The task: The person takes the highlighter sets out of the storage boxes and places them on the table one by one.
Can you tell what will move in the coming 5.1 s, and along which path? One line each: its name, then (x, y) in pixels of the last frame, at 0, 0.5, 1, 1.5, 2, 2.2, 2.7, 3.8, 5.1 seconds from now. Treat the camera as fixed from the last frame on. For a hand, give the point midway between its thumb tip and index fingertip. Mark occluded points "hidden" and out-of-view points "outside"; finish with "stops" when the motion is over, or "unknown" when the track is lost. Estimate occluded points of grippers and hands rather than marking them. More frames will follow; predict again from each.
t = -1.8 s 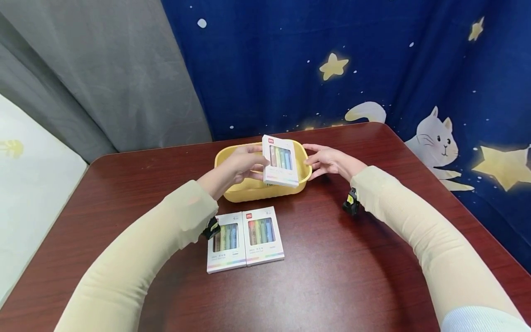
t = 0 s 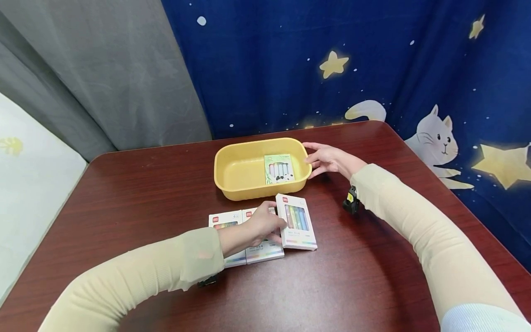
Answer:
left hand: (278, 216) (275, 220) (274, 220) (271, 209) (266, 181) (264, 171) (256, 152) (263, 158) (271, 163)

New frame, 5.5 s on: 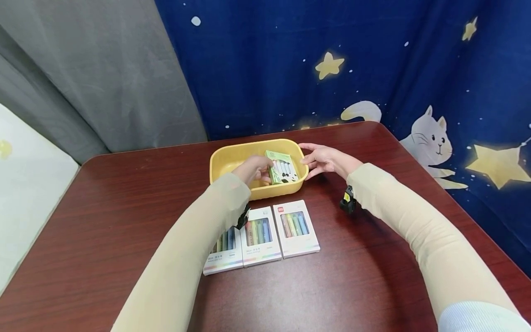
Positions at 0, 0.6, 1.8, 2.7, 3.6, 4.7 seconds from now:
green panda highlighter set box: (282, 168) (282, 165) (285, 176) (315, 214) (328, 219) (335, 223)
left hand: (268, 166) (270, 161) (270, 166) (305, 207) (315, 213) (304, 198)

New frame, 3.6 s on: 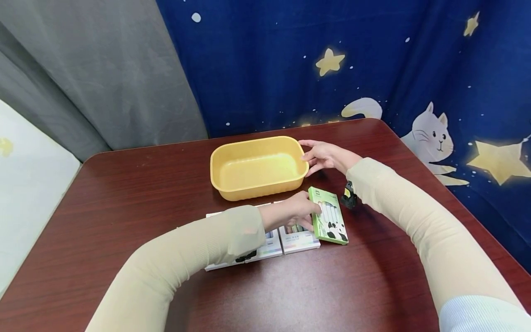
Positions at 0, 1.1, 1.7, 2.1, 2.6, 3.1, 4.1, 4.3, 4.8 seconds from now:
left hand: (315, 210) (305, 195) (284, 166) (263, 155) (231, 143) (216, 149) (207, 162) stops

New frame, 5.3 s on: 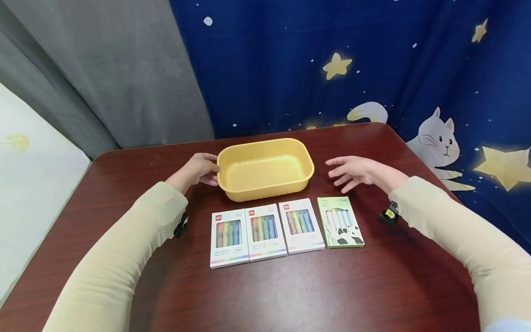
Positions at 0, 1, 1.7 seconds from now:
right hand: (325, 168) (341, 205) (334, 206)

